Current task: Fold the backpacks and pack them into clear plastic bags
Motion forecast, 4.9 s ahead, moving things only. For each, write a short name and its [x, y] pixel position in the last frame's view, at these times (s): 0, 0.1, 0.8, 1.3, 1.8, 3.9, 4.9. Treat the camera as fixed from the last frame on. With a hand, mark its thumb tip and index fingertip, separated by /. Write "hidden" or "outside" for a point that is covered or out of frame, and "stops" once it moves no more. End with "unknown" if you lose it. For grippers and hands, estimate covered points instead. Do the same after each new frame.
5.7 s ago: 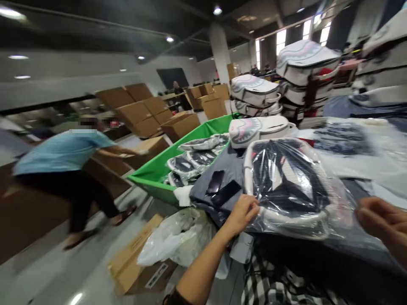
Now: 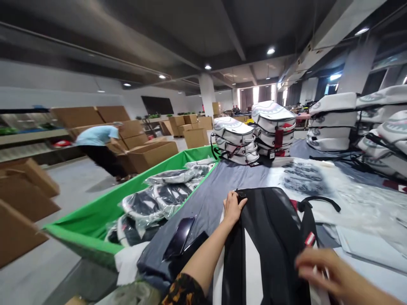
white shark-print backpack with black back: [267, 246] [269, 244] [272, 243] [281, 258] [264, 243] [269, 242] [270, 266]
left hand: [244, 199]/[242, 195] [249, 198]/[247, 188] [291, 206]/[292, 209] [296, 211]/[298, 208] [285, 291]/[289, 296] [249, 208]/[243, 195] [246, 203]/[246, 206]
right hand: [305, 238]/[302, 236] [307, 212]/[308, 217] [298, 219]/[302, 217] [303, 209]/[303, 205] [265, 197]/[265, 190] [290, 186]/[289, 191] [269, 206]/[268, 203]

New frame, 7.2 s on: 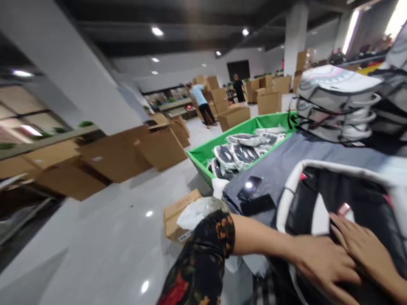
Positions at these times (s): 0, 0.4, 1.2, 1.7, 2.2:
white shark-print backpack with black back: [340, 225] [341, 230] [340, 256] [347, 246] [349, 239]
left hand: [363, 294]/[349, 282] [345, 256]/[345, 247] outside/[345, 264] [377, 268]/[368, 229] [378, 268]/[368, 229]

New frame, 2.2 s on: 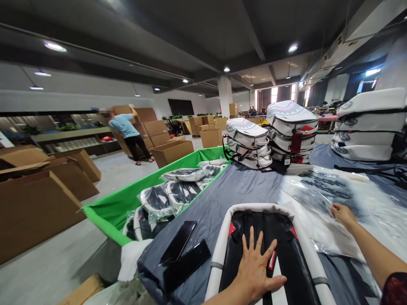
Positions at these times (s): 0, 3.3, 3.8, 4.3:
white shark-print backpack with black back: [267, 258] outside outside outside
clear plastic bag: hidden [276, 297] outside outside
left hand: [285, 276]/[277, 240] [192, 279]/[204, 272] outside outside

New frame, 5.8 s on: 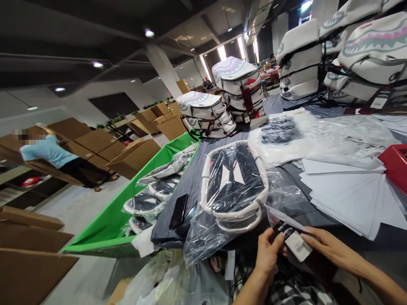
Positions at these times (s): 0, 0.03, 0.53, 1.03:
left hand: [283, 232]/[284, 234] [283, 233]/[286, 235] [298, 236]/[300, 231] [289, 253]/[299, 253]
right hand: [301, 237]/[298, 241] [299, 238]/[297, 241] [315, 246]/[307, 239] [318, 219]/[310, 202]

